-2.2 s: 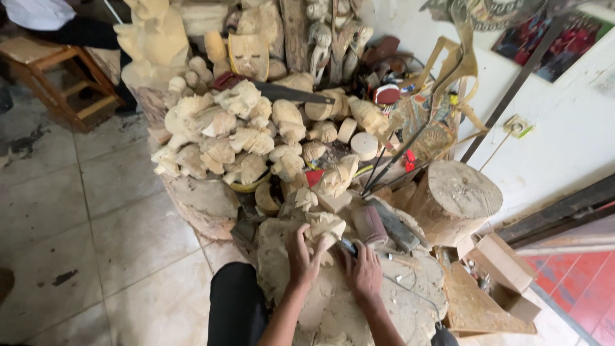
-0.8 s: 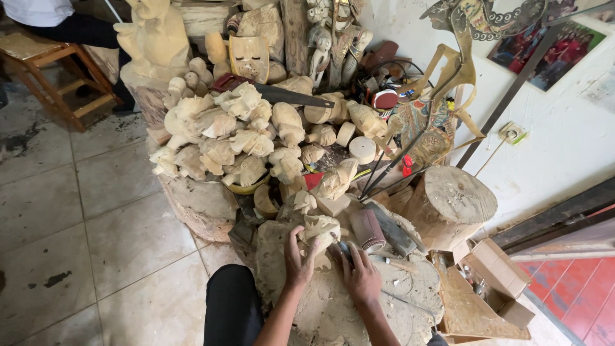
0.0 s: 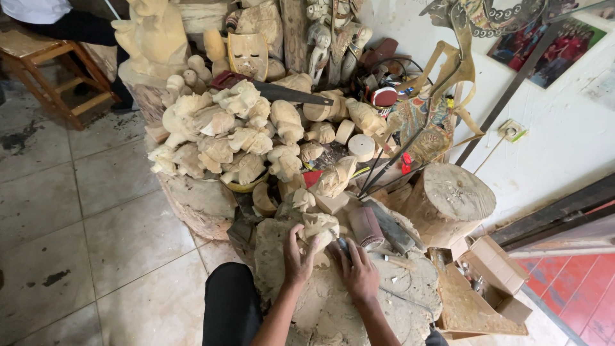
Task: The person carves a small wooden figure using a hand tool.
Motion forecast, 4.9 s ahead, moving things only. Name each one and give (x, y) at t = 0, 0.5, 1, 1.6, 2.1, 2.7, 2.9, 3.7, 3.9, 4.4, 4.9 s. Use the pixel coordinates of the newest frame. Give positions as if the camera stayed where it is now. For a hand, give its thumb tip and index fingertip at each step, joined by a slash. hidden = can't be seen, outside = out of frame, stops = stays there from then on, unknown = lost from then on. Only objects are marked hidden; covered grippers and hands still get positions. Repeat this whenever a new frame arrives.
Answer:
dark rotary carving tool with cord: (344, 248) (345, 248) (347, 247) (348, 247) (346, 250) (345, 255) (344, 256) (351, 249) (345, 252) (342, 253) (336, 258)
left hand: (316, 240)/(303, 226) (318, 241)/(307, 227) (314, 239)/(303, 225) (312, 238)/(302, 225) (311, 239)/(301, 227) (308, 237)/(300, 226) (308, 238)/(300, 227) (308, 238)/(298, 225) (312, 239)/(300, 226) (302, 239)/(299, 226) (300, 238)/(300, 226)
right hand: (338, 253)/(349, 237) (339, 253)/(352, 244) (343, 253)/(353, 239) (344, 252)/(354, 239) (340, 255)/(352, 243) (342, 259)/(350, 246) (340, 260)/(348, 247) (347, 254)/(357, 242) (339, 256)/(351, 242) (337, 258)/(347, 244) (332, 262)/(340, 248)

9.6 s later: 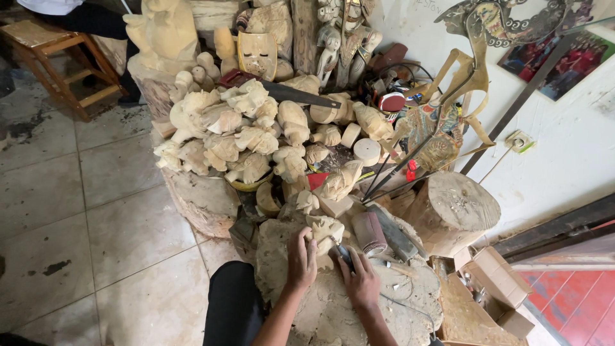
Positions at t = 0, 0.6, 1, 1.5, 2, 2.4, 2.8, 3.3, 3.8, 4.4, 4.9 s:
left hand: (313, 243)/(311, 230) (312, 243)/(311, 228) (313, 245)/(313, 230) (313, 244)/(312, 229) (313, 243)/(312, 229) (314, 240)/(311, 229) (312, 241)/(311, 229) (302, 236)/(306, 229) stops

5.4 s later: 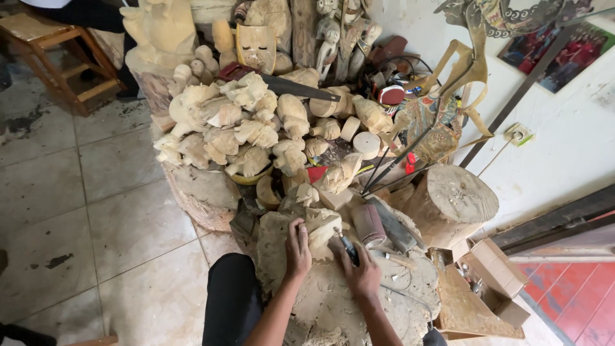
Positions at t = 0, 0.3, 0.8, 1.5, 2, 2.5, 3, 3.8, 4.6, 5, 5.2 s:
dark rotary carving tool with cord: (350, 249) (346, 250) (349, 245) (340, 247) (335, 247) (336, 247) (337, 247) (336, 248) (334, 250) (336, 249) (331, 254)
right hand: (342, 252)/(354, 241) (340, 252)/(350, 244) (342, 249)/(355, 240) (341, 258)/(349, 235) (336, 257)/(341, 237) (335, 257)/(341, 237) (335, 254)/(342, 237) (335, 256)/(341, 239) (329, 259)/(337, 239) (333, 256)/(341, 237) (328, 261)/(334, 241)

